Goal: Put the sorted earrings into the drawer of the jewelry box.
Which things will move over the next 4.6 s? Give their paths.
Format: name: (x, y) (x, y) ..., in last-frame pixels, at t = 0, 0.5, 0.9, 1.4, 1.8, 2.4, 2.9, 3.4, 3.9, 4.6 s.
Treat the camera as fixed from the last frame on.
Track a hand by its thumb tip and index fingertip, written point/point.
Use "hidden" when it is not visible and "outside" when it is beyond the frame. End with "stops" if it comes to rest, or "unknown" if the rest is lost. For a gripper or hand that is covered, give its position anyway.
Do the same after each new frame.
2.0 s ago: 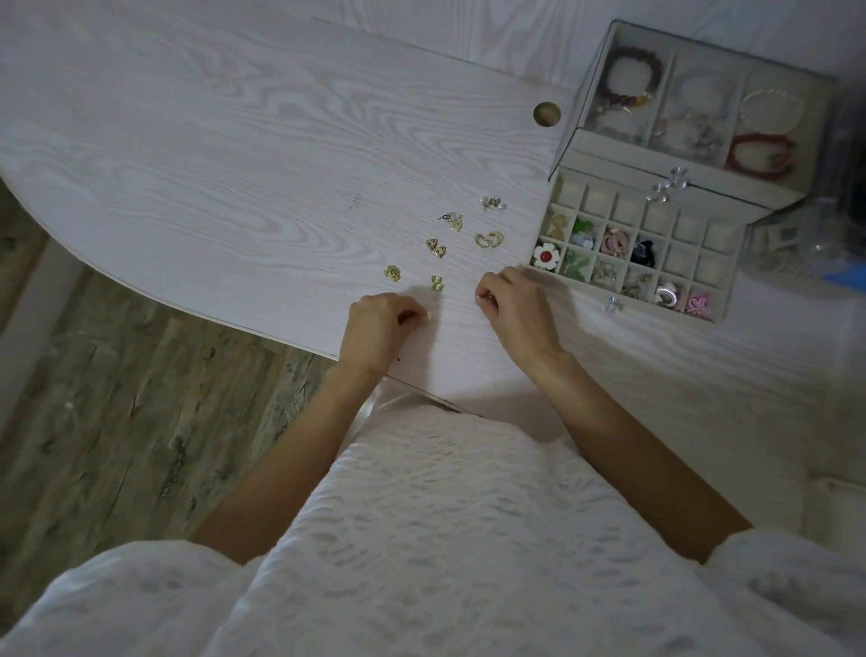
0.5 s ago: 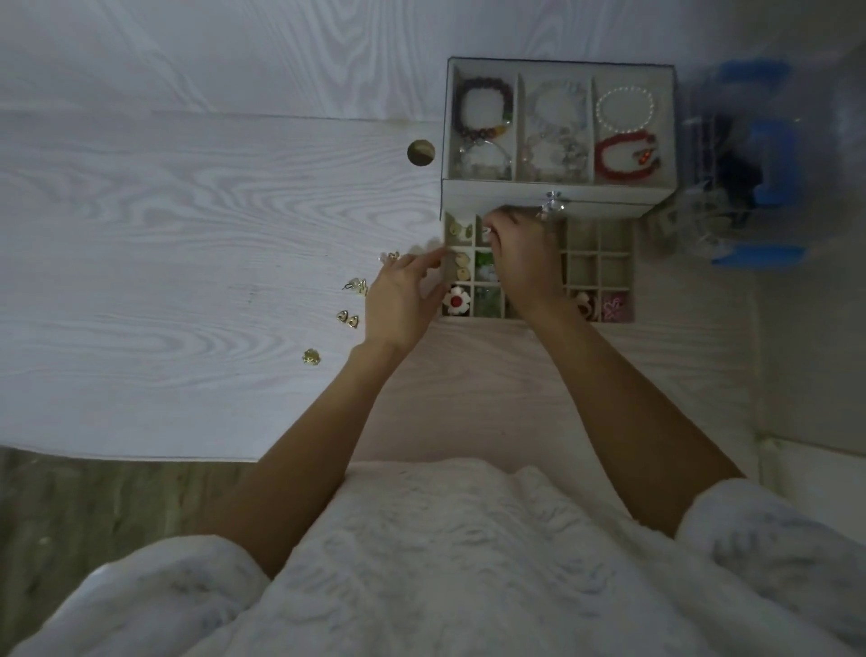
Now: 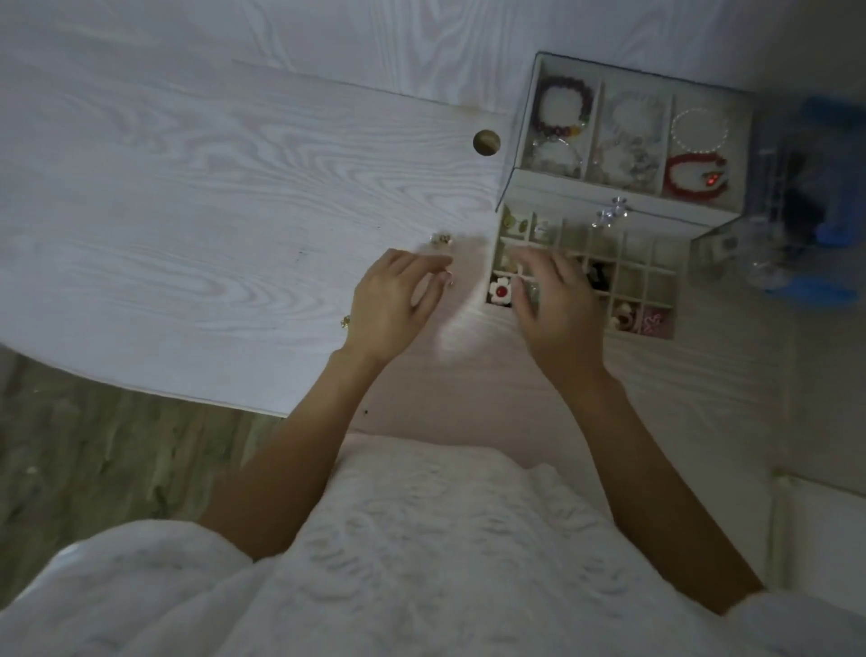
small gold stud earrings: (396, 328) (396, 328) (397, 321) (408, 328) (411, 329) (503, 278) (569, 233) (572, 242) stops
round gold earrings: (345, 322) (345, 322) (348, 320) (363, 319) (361, 318) (382, 321) (425, 315) (434, 315) (516, 274) (602, 242)
left hand: (439, 271)/(443, 261) (342, 352)/(324, 319) (352, 327)/(348, 309) (359, 322)/(364, 315) (357, 322)/(362, 316) (376, 326)/(385, 320) (416, 322)/(425, 318) (429, 318)/(436, 316) (511, 274)/(512, 269) (615, 248)/(604, 234)
right hand: (523, 274)/(515, 249) (405, 327)/(407, 294) (417, 322)/(399, 316) (423, 327)/(407, 324) (426, 326)/(410, 322) (515, 283)/(508, 272) (592, 245)/(575, 226) (596, 256)/(582, 231) (625, 295)/(638, 265) (626, 307)/(630, 285)

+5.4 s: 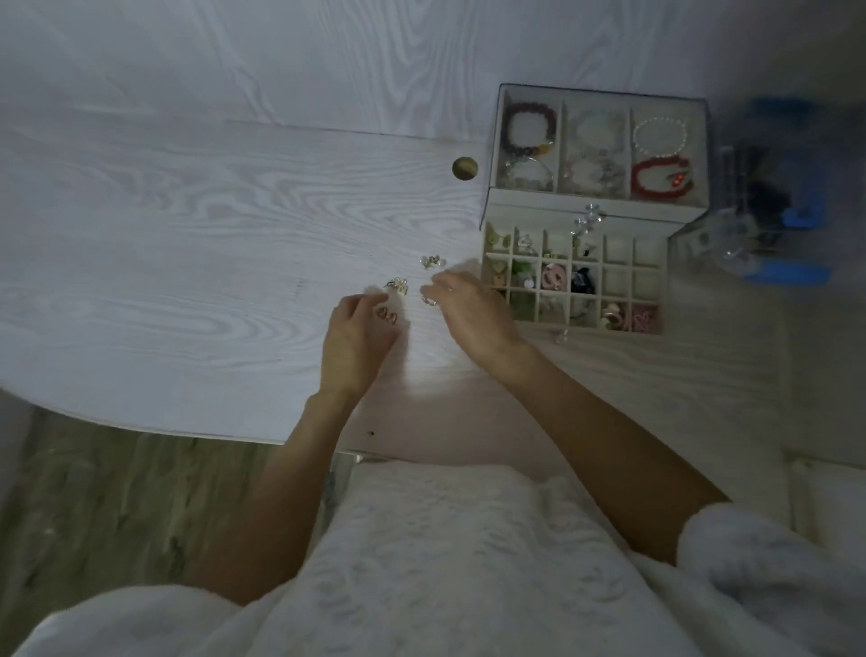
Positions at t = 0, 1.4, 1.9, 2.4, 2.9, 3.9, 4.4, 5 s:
gold hoop earrings: (430, 297) (622, 248) (616, 253) stops
gold drop earrings: (386, 314) (407, 318) (501, 303) (621, 276) stops
gold leaf-shaped earrings: (396, 286) (396, 286) (396, 286) (396, 286) (396, 286) (404, 284) (408, 286) (651, 267)
gold and pearl earrings: (433, 261) (433, 261) (433, 261) (433, 261) (433, 261) (422, 261) (530, 273) hidden
left hand: (393, 329)/(382, 299) (408, 316)/(408, 315) (493, 303)/(495, 296) (620, 276)/(616, 270) (587, 290)/(585, 284) (406, 289)/(404, 285) (411, 292)/(412, 289) (607, 273)/(608, 267)
right hand: (452, 297)/(429, 288) (627, 255)/(621, 243) (634, 302)/(648, 271) (633, 323)/(644, 298) (620, 318)/(625, 293) (444, 266)/(424, 260) (530, 275)/(529, 276) (655, 296)/(648, 288)

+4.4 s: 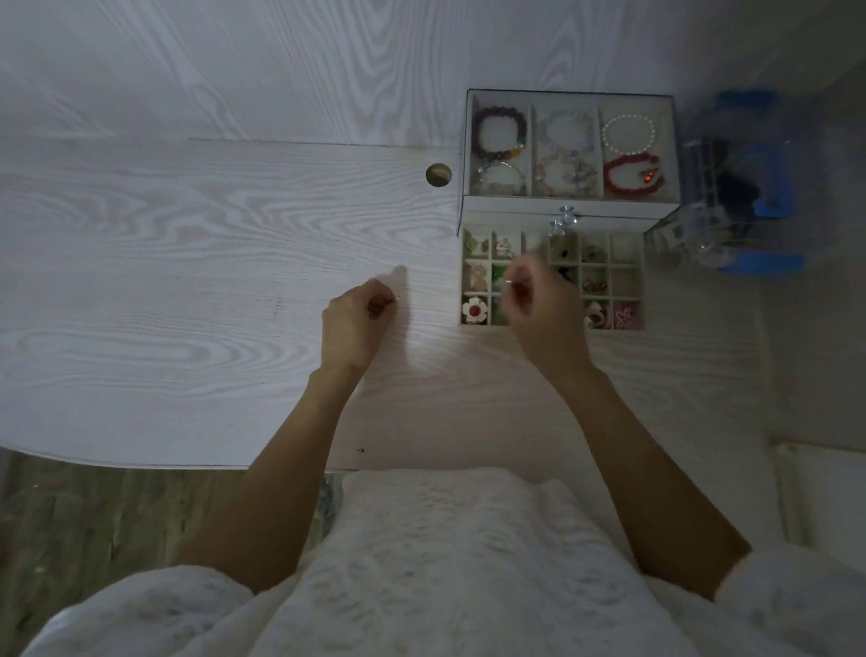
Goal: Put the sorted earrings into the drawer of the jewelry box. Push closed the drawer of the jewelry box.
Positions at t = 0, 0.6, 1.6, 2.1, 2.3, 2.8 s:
jewelry box drawer with compartments: (552, 280) (552, 280) (552, 280) (555, 259) (553, 251) (553, 237)
gold leaf-shaped earrings: (387, 305) (625, 275) (753, 295) (753, 295) hidden hidden
gold and pearl earrings: (509, 282) hidden (625, 257) hidden hidden hidden
left hand: (392, 306)/(392, 304) (585, 276)/(586, 270) (501, 309)/(488, 276) (474, 289)/(461, 260) (475, 256)/(454, 238) (473, 222)/(453, 220)
right hand: (509, 284)/(508, 285) (634, 294)/(627, 287) (626, 347)/(644, 324) (619, 314)/(643, 276) (609, 299)/(616, 264) (601, 274)/(601, 236)

